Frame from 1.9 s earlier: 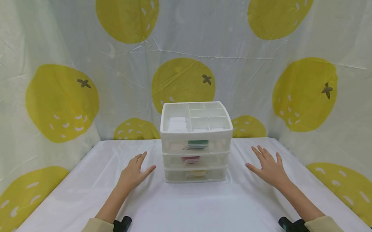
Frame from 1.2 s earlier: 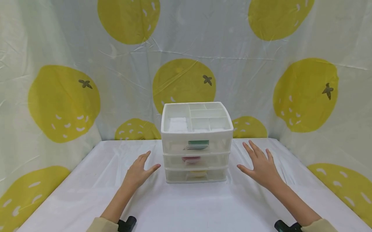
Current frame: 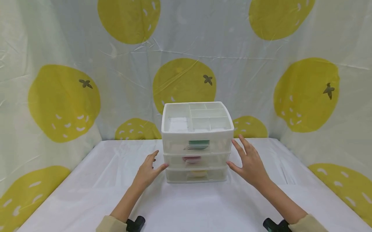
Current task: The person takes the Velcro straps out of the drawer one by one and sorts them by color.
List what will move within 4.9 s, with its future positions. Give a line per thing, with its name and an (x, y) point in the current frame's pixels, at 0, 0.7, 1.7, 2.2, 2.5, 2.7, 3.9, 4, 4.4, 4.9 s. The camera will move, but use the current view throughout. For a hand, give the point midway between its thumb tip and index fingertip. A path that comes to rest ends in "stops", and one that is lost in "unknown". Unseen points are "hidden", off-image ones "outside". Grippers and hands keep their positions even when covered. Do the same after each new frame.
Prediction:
left hand: (166, 158) (171, 158) stops
right hand: (235, 152) (228, 149) (217, 142) (214, 140) (214, 142) (214, 142) (213, 142) (213, 143) (213, 145) (213, 147)

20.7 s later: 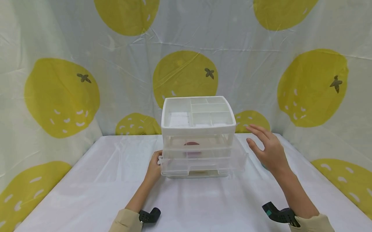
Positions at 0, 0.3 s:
right hand: (251, 134) (243, 141)

